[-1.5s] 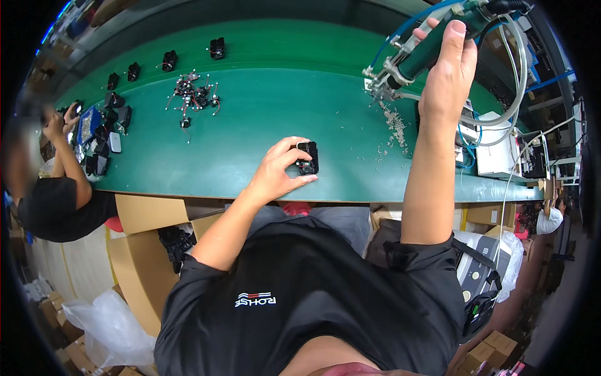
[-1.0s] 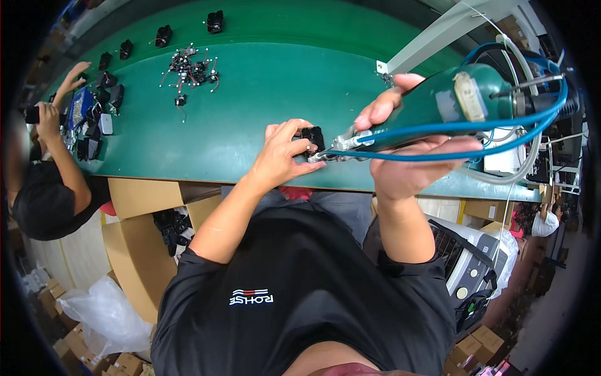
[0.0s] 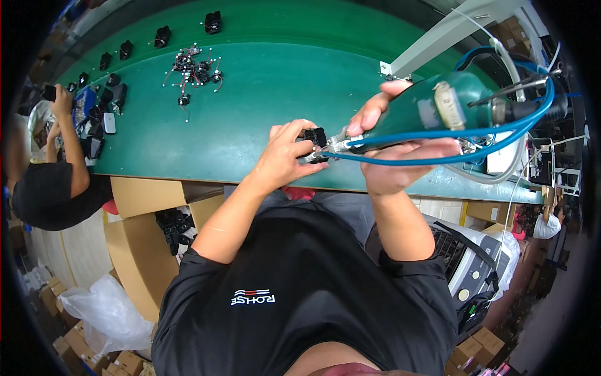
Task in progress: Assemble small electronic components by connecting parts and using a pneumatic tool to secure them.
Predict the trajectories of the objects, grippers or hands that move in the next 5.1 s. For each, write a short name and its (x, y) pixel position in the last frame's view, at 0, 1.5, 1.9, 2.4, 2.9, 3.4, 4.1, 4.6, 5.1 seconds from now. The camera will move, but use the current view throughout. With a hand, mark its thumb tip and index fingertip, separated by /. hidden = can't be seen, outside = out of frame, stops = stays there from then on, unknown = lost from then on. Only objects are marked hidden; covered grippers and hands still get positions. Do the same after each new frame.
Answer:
green pneumatic screwdriver: (420, 115) (431, 111) (470, 106) (419, 110) (488, 93) (455, 91) (489, 93) (500, 92) (499, 90)
left hand: (321, 167)/(313, 153) (321, 167)/(314, 151) (322, 167)/(313, 152) (320, 165)/(315, 148) (320, 165)/(313, 150) (319, 164)/(315, 146) (350, 134)/(353, 131) (363, 133)/(365, 129) (356, 130)/(361, 127)
right hand: (466, 158)/(379, 79) (483, 161)/(399, 73) (529, 172)/(456, 52) (471, 153)/(385, 75) (547, 160)/(478, 40) (515, 135)/(435, 45) (536, 132)/(465, 45) (545, 132)/(474, 52) (543, 126)/(473, 47)

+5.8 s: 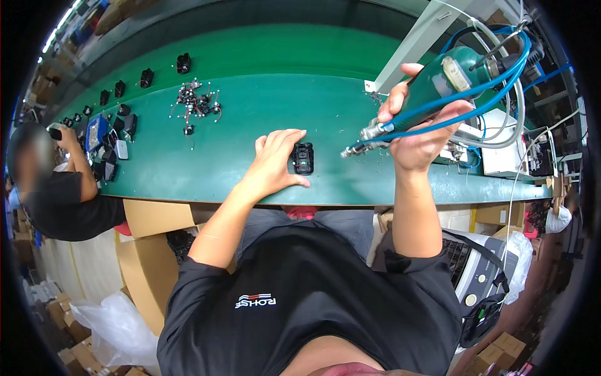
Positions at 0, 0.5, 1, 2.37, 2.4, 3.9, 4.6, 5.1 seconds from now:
green pneumatic screwdriver: (430, 92) (418, 91) (394, 112) (408, 86) (411, 83) (394, 91) (417, 81) (388, 93)
left hand: (305, 188)/(303, 133) (317, 179)/(311, 142) (316, 182)/(305, 167) (316, 183)/(311, 138) stops
right hand: (479, 113)/(408, 70) (495, 122)/(386, 45) (453, 148)/(361, 80) (485, 119)/(375, 44) (491, 120)/(379, 39) (471, 127)/(365, 50) (486, 110)/(393, 42) (452, 116)/(351, 63)

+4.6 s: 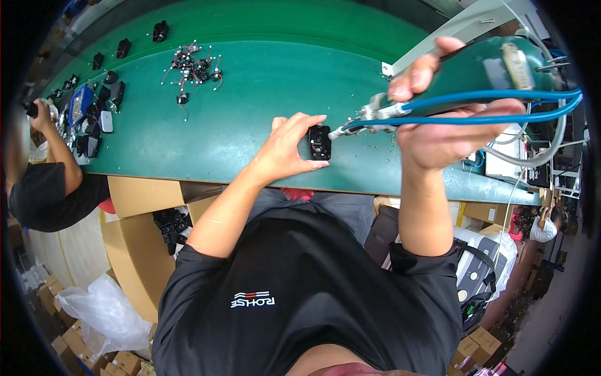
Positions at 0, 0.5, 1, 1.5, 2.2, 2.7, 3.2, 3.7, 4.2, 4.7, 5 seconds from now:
green pneumatic screwdriver: (460, 80) (430, 86) (413, 97) (420, 69) (493, 66) stops
black plastic housing: (319, 142) (320, 143) (319, 145) (319, 144) (223, 21) (195, 25) stops
bunch of black plastic housings: hidden hidden hidden hidden hidden hidden (208, 260) (208, 260) (217, 246) (218, 243) (218, 240)
left hand: (322, 165)/(325, 117) (322, 165)/(324, 120) (323, 167)/(325, 117) (322, 165)/(324, 114) (225, 32)/(223, 6) (133, 219)/(129, 214) (215, 265)/(211, 276) (213, 270)/(209, 275) (222, 252)/(227, 254) (221, 241)/(228, 239) (214, 232)/(229, 232)
right hand: (525, 131)/(445, 34) (492, 126)/(398, 45) (475, 132)/(381, 58) (489, 109)/(398, 35) (365, 174)/(393, 141) (276, 125)/(276, 92) (223, 236)/(209, 229) (231, 247)/(233, 228) (225, 226)/(226, 198) (221, 240)/(231, 214) (209, 242)/(228, 224)

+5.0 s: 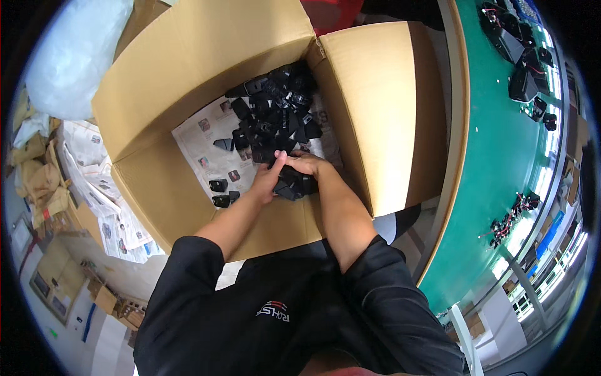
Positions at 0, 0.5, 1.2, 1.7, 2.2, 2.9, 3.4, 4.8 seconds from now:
bunch of black plastic housings: (289, 179) (290, 184) (509, 165) (483, 141) (500, 186) (492, 165) stops
black plastic housing: hidden hidden hidden hidden hidden (462, 250) (490, 210) (422, 298)
left hand: (287, 152)/(283, 156) (272, 149)/(276, 145) (513, 153)/(518, 106) (505, 125)/(507, 98) (492, 208)/(521, 190) (446, 269)/(478, 229) (487, 225)/(498, 200) (404, 300)/(445, 295)
right hand: (274, 155)/(292, 152) (270, 159)/(289, 148) (516, 174)/(541, 153) (506, 157)/(534, 144) (510, 229)/(531, 216) (495, 216)/(486, 212) (494, 207)/(484, 207) (409, 310)/(414, 313)

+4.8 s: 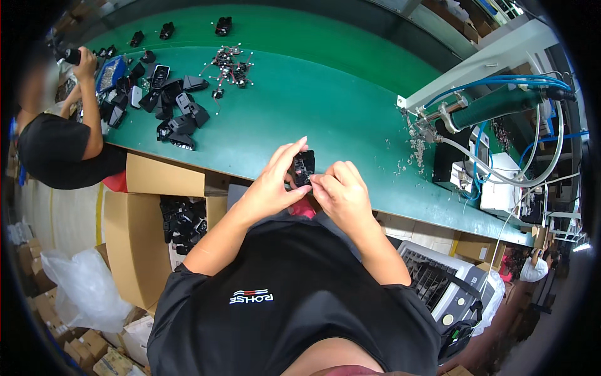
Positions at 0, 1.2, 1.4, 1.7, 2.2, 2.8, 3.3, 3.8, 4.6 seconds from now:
green pneumatic screwdriver: (488, 108) (488, 108) (488, 108) (468, 107) (434, 127) (425, 125) (458, 116) (463, 110) (464, 115)
black plastic housing: (302, 168) (330, 152) (330, 152) (332, 153) (331, 153) (330, 151) (331, 152) (335, 152) (337, 155)
small wired component: (304, 175) (326, 158) (326, 157) (327, 160) hidden hidden (326, 159) (332, 159) hidden
left hand: (304, 189)/(305, 137) (329, 176)/(334, 136) (329, 172)/(332, 143) (330, 177)/(329, 156) (333, 176)/(325, 158) (333, 175)/(326, 157) (330, 175)/(327, 158) (330, 174)/(328, 158) (341, 159)/(341, 143)
right hand: (316, 185)/(316, 180) (369, 165)/(371, 138) (473, 96)/(503, 94) (500, 107)/(468, 74) (470, 165)/(411, 92) (454, 160)/(395, 96) (506, 152)/(452, 81) (528, 146)/(506, 80) (512, 164)/(454, 76)

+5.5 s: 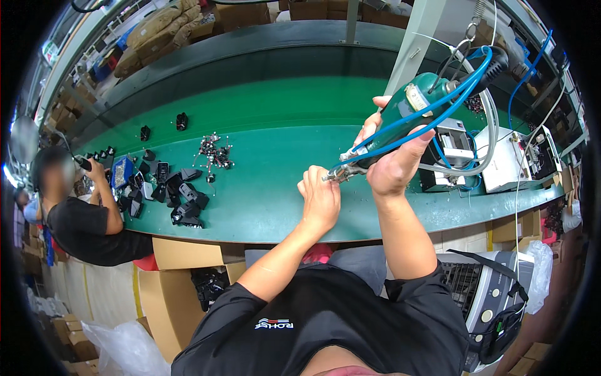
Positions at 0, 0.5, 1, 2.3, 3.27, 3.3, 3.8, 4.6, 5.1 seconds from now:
green pneumatic screwdriver: (399, 122) (406, 108) (421, 111) (408, 116) (389, 125) (392, 125) (401, 116) (407, 113) (366, 141)
left hand: (334, 182)/(331, 173) (341, 184)/(345, 181) (345, 185)/(347, 185) (309, 226)/(306, 177) (333, 216)/(322, 181) stops
right hand: (437, 134)/(376, 100) (455, 113)/(380, 86) (470, 111)/(393, 86) (451, 118)/(389, 98) (444, 128)/(368, 99) (444, 124)/(371, 95) (476, 106)/(374, 78) (482, 113)/(385, 78) (432, 150)/(342, 116)

